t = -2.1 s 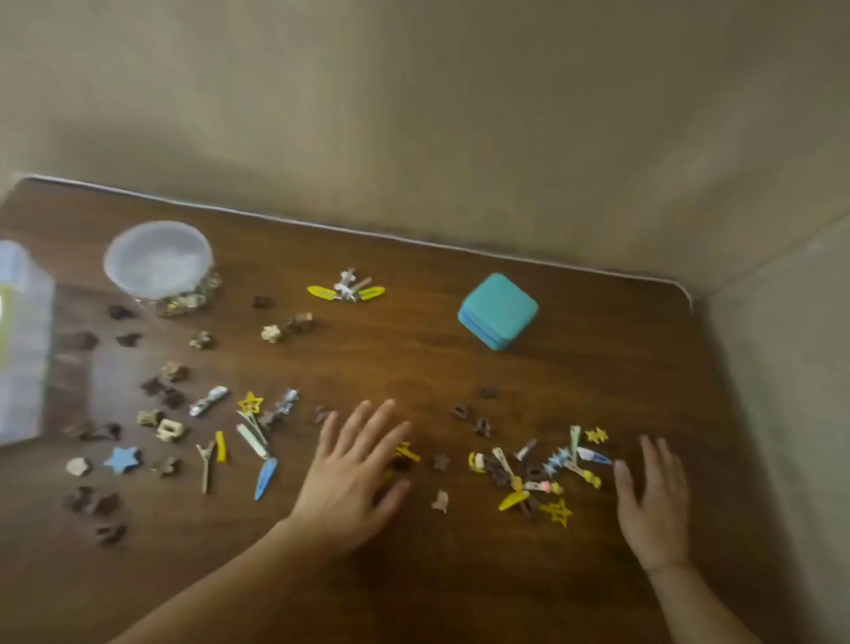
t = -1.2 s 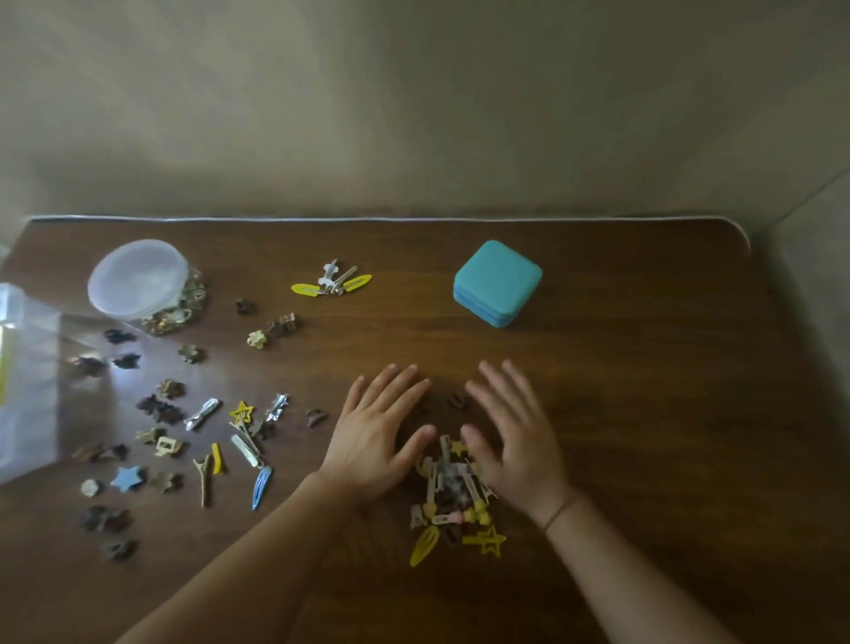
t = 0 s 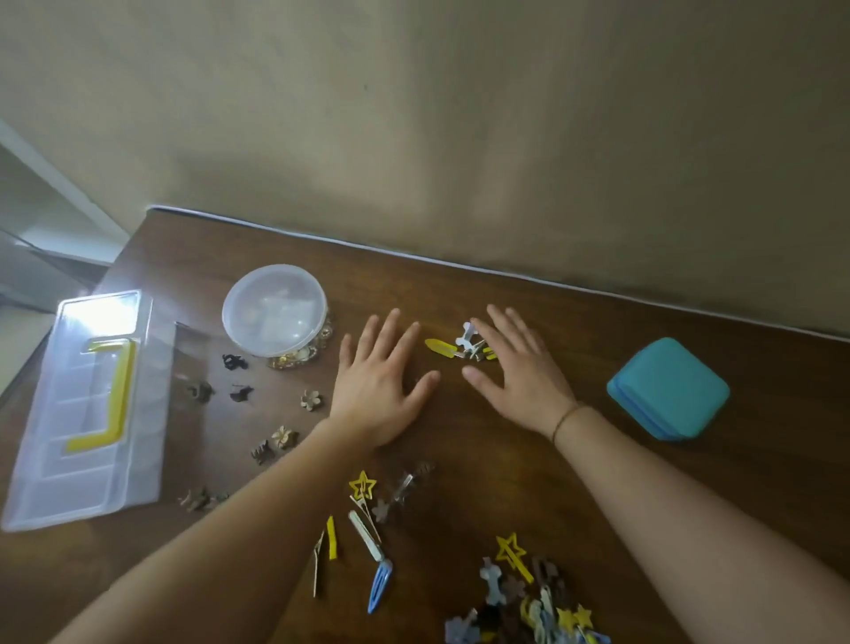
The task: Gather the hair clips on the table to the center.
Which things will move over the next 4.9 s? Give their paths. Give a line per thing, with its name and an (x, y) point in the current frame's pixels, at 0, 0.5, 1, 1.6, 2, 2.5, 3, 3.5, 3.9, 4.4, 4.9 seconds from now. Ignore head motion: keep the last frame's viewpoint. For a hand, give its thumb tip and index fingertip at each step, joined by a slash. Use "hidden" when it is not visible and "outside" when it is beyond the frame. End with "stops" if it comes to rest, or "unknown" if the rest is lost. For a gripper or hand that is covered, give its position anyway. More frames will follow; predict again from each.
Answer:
clear storage box with yellow handle: (93, 405) (93, 405) (93, 405) (93, 405) (93, 405) (93, 405) (93, 405) (93, 405) (93, 405) (93, 405) (105, 388)
pile of assorted hair clips: (529, 604) (529, 604) outside outside outside outside outside outside outside outside outside
left hand: (434, 370)/(416, 322) (478, 456)/(466, 401) outside/(515, 555) (233, 429)/(211, 386) (220, 389)/(229, 364) (272, 559)/(255, 488) (459, 631)/(430, 535) outside/(480, 544) (499, 602)/(474, 509) outside/(483, 573) (60, 436)/(29, 403)
right hand: (467, 368)/(474, 320) (473, 495)/(457, 423) outside/(493, 581) (271, 478)/(263, 412) (255, 486)/(229, 430) (315, 592)/(271, 529) outside/(426, 575) outside/(564, 580) (510, 635)/(509, 547) outside/(479, 587) (124, 512)/(168, 444)

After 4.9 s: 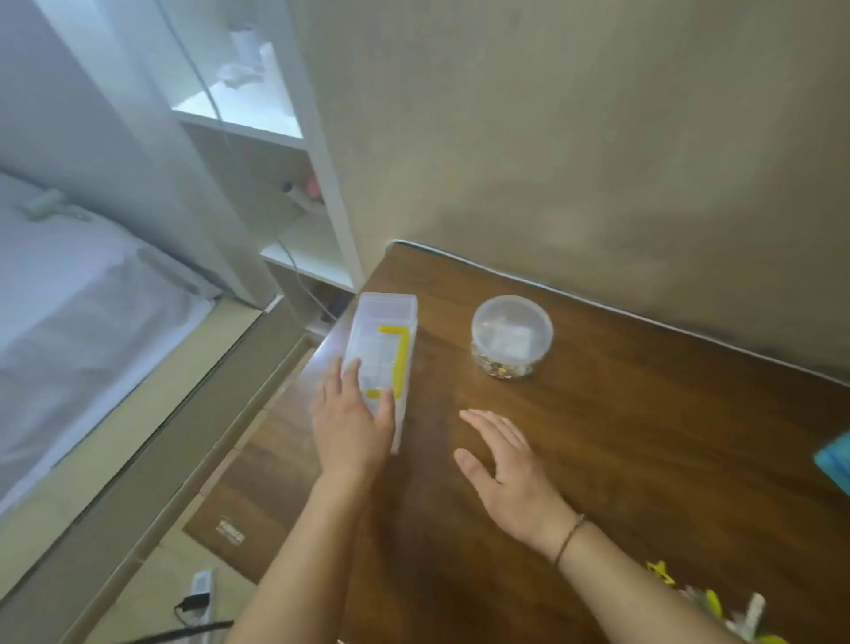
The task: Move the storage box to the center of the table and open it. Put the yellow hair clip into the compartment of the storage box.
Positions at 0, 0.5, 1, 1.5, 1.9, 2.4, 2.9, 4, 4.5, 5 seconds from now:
clear storage box with yellow handle: (379, 365) (455, 436) (632, 449) (702, 475) (701, 492) (707, 495) (709, 499) (717, 500) (722, 509) (688, 544)
yellow star hair clip: (660, 572) (660, 572) (660, 572) (660, 572) (660, 572) (660, 572) (660, 572) (660, 572) (650, 577) (632, 559)
left hand: (385, 388)/(357, 363) (492, 511)/(437, 441) (643, 517)/(651, 455) (657, 481)/(624, 383) (676, 509)/(641, 422) (677, 516)/(636, 427) (675, 520)/(629, 430) (660, 531)/(623, 432) (658, 546)/(633, 440) (635, 587)/(620, 477)
right hand: (454, 447)/(458, 411) (485, 443)/(490, 421) (678, 526)/(679, 443) (753, 548)/(758, 474) (764, 578)/(758, 500) (775, 567)/(757, 485) (745, 565)/(749, 488) (818, 461)/(827, 433) (648, 568)/(648, 559) (634, 537)/(628, 525)

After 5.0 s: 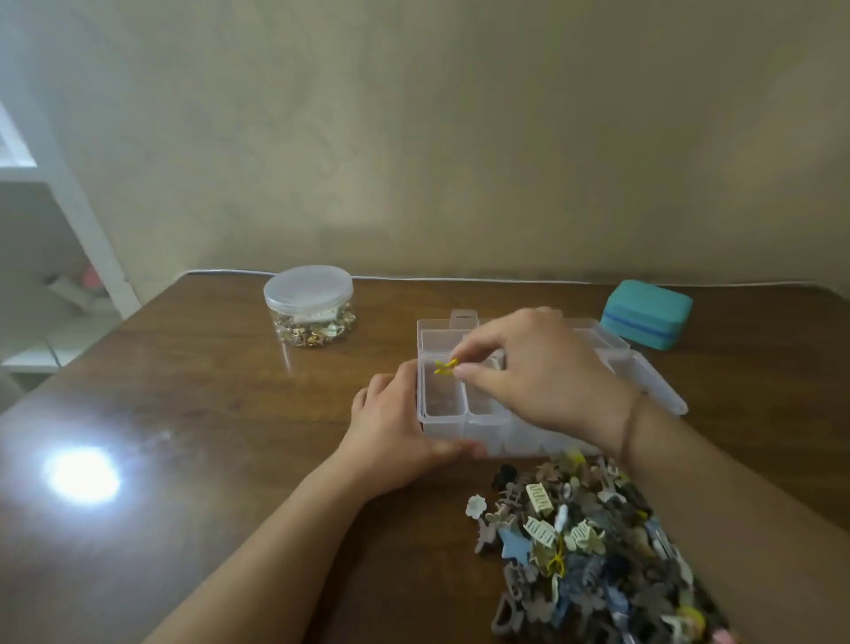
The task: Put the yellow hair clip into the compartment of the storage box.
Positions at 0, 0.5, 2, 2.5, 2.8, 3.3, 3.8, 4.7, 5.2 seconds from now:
clear storage box with yellow handle: (531, 405) (527, 374) (541, 383) (534, 384) (540, 368) (538, 383) (540, 381) (530, 384) (539, 385)
yellow star hair clip: (445, 367) (447, 395) (447, 395) (447, 395) hidden hidden hidden hidden hidden
yellow oval hair clip: (636, 471) (636, 471) (647, 480) (569, 372) (455, 393) (458, 407) (458, 407) hidden hidden
silver hair clip with white ornament: (606, 485) (606, 485) (606, 485) (606, 485) (606, 485) (606, 485) (630, 493) (469, 404) (469, 404)
left hand: (487, 449)/(443, 360) (485, 419)/(434, 340) (487, 434)/(443, 353) stops
right hand: (451, 364)/(443, 361) (628, 451)/(606, 448) (645, 479)/(612, 461) (568, 383)/(574, 372) (446, 385)/(446, 391) (588, 462)/(552, 433) (615, 499)/(609, 467) (533, 399)/(531, 407) (591, 465)/(597, 455)

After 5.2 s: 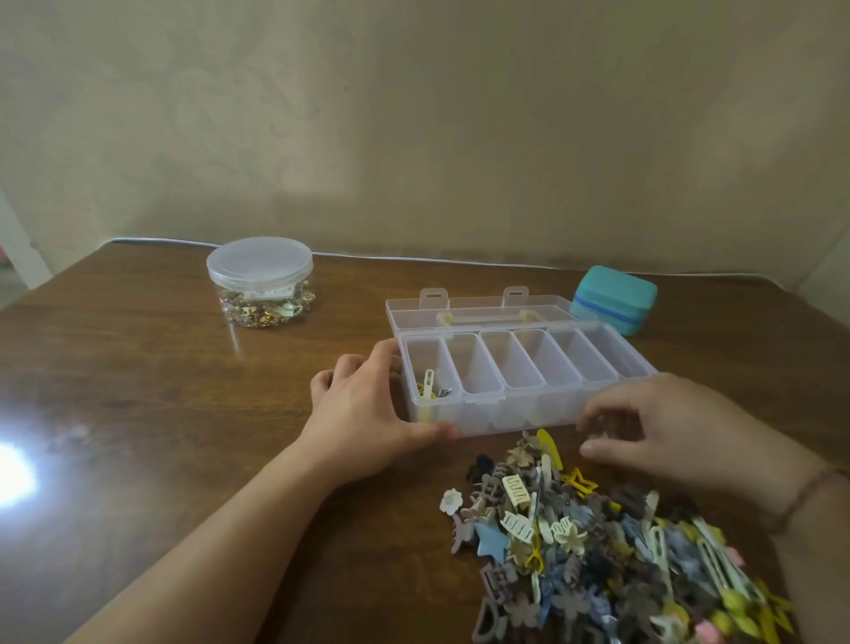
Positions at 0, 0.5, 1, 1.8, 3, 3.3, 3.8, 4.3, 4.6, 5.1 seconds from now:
clear storage box with yellow handle: (518, 370) (520, 370) (520, 368) (511, 369) (504, 359) (503, 360) (505, 369) stops
yellow oval hair clip: (549, 447) (552, 452) (570, 477) (465, 360) hidden hidden hidden hidden hidden hidden
slim pale green hair clip: (546, 471) (546, 471) (546, 471) (546, 471) (546, 471) (546, 471) (546, 471) (546, 471) (546, 481) (431, 369)
right hand: (571, 454)/(578, 443) (547, 462)/(518, 424) (557, 459)/(544, 456) (470, 364)/(478, 364) (423, 428)/(412, 398) (439, 423)/(421, 398) (426, 383)/(408, 378) (514, 447)/(523, 448) (520, 461)/(522, 452) (419, 339)/(415, 335)

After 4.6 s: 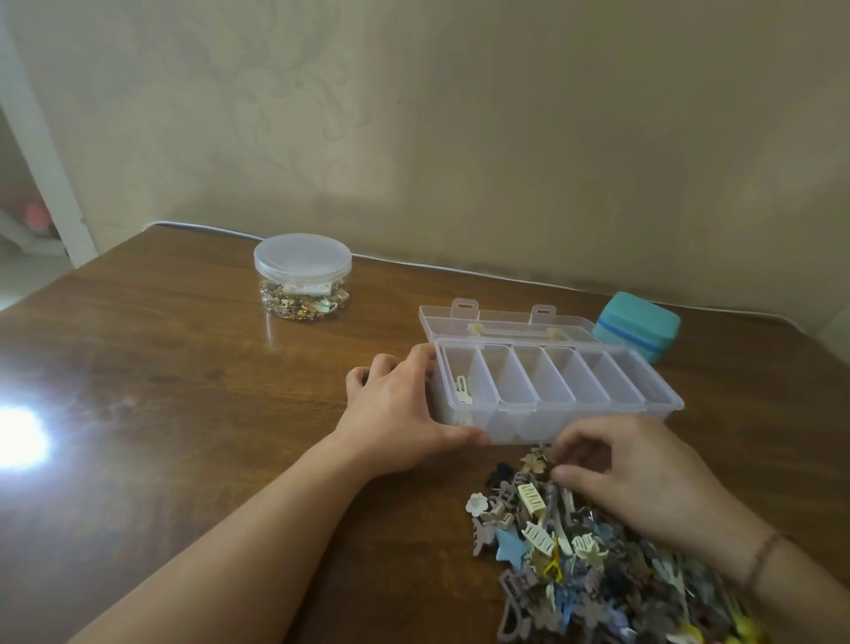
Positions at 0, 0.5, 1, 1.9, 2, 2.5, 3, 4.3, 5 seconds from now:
slim pale green hair clip: (566, 495) (461, 376) hidden hidden hidden hidden hidden hidden hidden
small white hair clip: (564, 543) (564, 543) (561, 540) (477, 370) (476, 374) (471, 396) stops
slim cream hair clip: hidden hidden hidden (568, 524) (568, 524) (568, 524) (566, 547) hidden hidden
yellow bar hair clip: hidden hidden hidden (544, 561) (544, 561) (544, 561) (544, 561) (531, 553) (510, 383)
right hand: (545, 472)/(547, 464) (457, 346)/(453, 342) (540, 527)/(539, 492) (474, 372)/(487, 367) (460, 384)/(476, 386) (551, 543)/(522, 520) (552, 540)/(516, 521) (532, 594)/(530, 544) (513, 406)/(522, 397)

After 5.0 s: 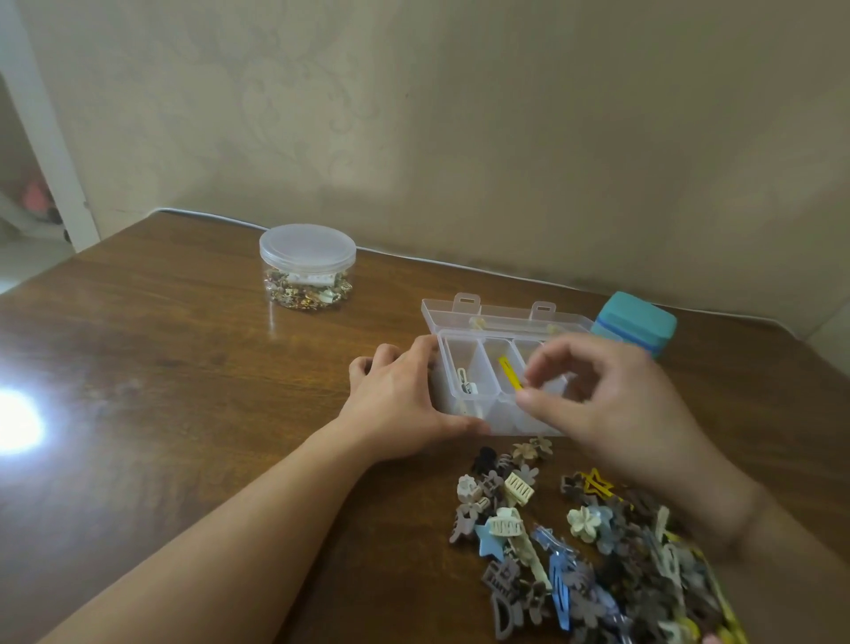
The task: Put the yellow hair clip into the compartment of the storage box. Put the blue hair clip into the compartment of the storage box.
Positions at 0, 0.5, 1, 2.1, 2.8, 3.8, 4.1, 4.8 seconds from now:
yellow bar hair clip: (511, 374) (465, 409) stops
long cream hair clip: (534, 560) (534, 560) (537, 529) (500, 398) stops
blue star hair clip: (489, 540) (489, 540) (489, 540) (484, 532) (500, 416) stops
small light blue hair clip: (550, 542) (550, 542) (550, 542) (550, 542) (550, 542) (560, 504) (535, 359) hidden
right hand: (514, 396)/(524, 387) (524, 509)/(528, 502) (521, 490)/(509, 477) (441, 544)/(479, 511) (521, 364)/(524, 372) (548, 505)/(566, 487) (526, 346)/(551, 348) outside/(557, 594)

